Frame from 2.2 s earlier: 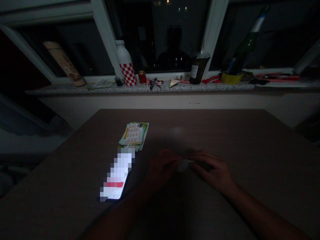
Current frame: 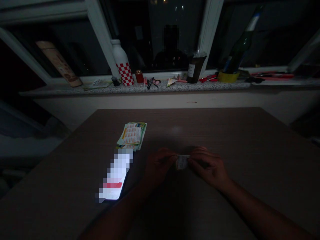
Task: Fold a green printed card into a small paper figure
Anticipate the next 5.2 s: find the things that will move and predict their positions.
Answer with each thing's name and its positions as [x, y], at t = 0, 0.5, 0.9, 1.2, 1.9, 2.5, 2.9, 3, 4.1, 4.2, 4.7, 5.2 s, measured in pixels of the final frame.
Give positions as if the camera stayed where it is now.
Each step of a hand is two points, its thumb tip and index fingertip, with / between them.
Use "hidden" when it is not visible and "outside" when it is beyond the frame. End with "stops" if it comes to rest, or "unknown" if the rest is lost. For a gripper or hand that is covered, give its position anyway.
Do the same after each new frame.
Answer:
small green printed card: [182, 161] [182, 159] [180, 158] [181, 158] [180, 157] [180, 157] [177, 152] [177, 151] [180, 155] [180, 154] [183, 158] [184, 159]
left hand: [176, 157]/[178, 157] [176, 156]/[178, 157] [174, 154]/[175, 156] [174, 154]/[175, 156] [173, 153]/[174, 154] [173, 153]/[174, 155] [171, 149]/[171, 149] [170, 149]/[171, 149] [172, 155]/[173, 153] [171, 155]/[174, 154] [180, 161]/[183, 160] [182, 165]/[184, 163]

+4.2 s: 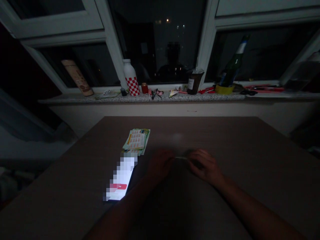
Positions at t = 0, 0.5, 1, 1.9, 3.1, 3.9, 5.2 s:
small green printed card: [181, 158] [184, 162] stops
left hand: [173, 159]/[176, 158] [181, 164]/[183, 164] [182, 168]/[184, 166] [183, 171]/[185, 168] [184, 170]/[184, 168] [179, 167]/[179, 167] [180, 167]/[182, 161]
right hand: [190, 163]/[187, 160] [187, 167]/[184, 165] [188, 169]/[185, 167] [187, 171]/[186, 170] unknown

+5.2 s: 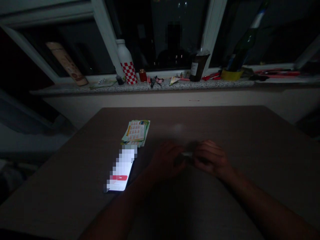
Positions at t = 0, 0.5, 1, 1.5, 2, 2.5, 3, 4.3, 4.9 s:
small green printed card: [187, 155] [189, 157] [190, 158] [185, 155] [189, 158] [188, 157] [190, 160] [186, 156] [186, 162]
left hand: [182, 159]/[183, 153] [186, 160]/[186, 161] [184, 159]/[184, 161] [180, 154]/[179, 154] [181, 160]/[181, 154] [182, 161]/[184, 161] [187, 164]/[188, 165] [179, 150]/[178, 149] [181, 154]/[180, 150]
right hand: [195, 158]/[195, 158] [193, 160]/[192, 160] [196, 159]/[196, 161] [193, 155]/[192, 148] [193, 154]/[191, 151] [194, 164]/[191, 157] [192, 163]/[193, 165] [195, 152]/[192, 153] [193, 153]/[190, 156]

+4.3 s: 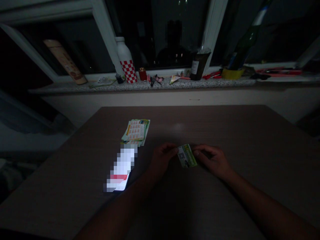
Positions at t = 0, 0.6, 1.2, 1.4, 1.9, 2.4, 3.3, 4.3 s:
small green printed card: [186, 156] [186, 162] [189, 162] [189, 164] [189, 159] [189, 156] [187, 152] [185, 157]
left hand: [179, 150]/[178, 149] [181, 153]/[180, 149] [184, 158]/[187, 158] [185, 159]/[187, 160] [180, 157]/[178, 164] [183, 156]/[185, 157] [181, 154]/[184, 153] [179, 162]/[185, 158]
right hand: [195, 152]/[192, 152] [194, 153]/[191, 155] [194, 154]/[192, 153] [192, 157]/[189, 158] [197, 157]/[193, 155] [196, 154]/[193, 151] [197, 152]/[195, 149] [192, 163]/[188, 163]

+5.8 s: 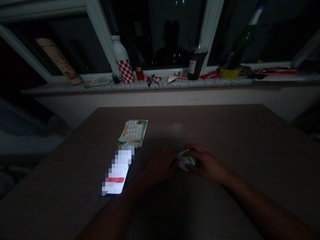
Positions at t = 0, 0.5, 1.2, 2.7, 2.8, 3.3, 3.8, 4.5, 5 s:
right hand: [189, 165]/[182, 157] [189, 161]/[182, 152] [186, 165]/[181, 161] [187, 166]/[182, 159] [188, 166]/[182, 159] [188, 166]/[177, 158] [183, 161]/[178, 159] [187, 166]/[178, 160] [187, 166]/[178, 161]

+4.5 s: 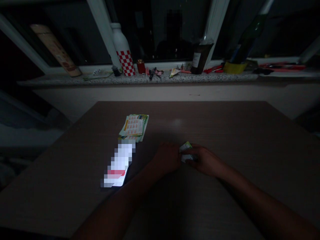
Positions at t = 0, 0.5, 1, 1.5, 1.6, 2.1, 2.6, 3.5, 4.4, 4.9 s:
small green printed card: [186, 152] [186, 151] [186, 151] [186, 151] [185, 151] [184, 152] [190, 151] [189, 149] [191, 151] [191, 148]
left hand: [181, 155]/[178, 153] [185, 159]/[178, 154] [187, 160]/[178, 154] [183, 159]/[174, 156] [181, 159]/[173, 156] [167, 157]/[166, 157] [181, 159]/[184, 155] [185, 157]/[186, 157] [182, 155]/[181, 156] [178, 153]/[178, 146]
right hand: [189, 161]/[179, 155] [189, 161]/[180, 156] [190, 161]/[180, 157] [190, 161]/[179, 155] [189, 161]/[179, 155] [190, 161]/[180, 154] [191, 157]/[184, 152] [192, 158]/[192, 159] [197, 160]/[197, 161] [201, 153]/[202, 155]

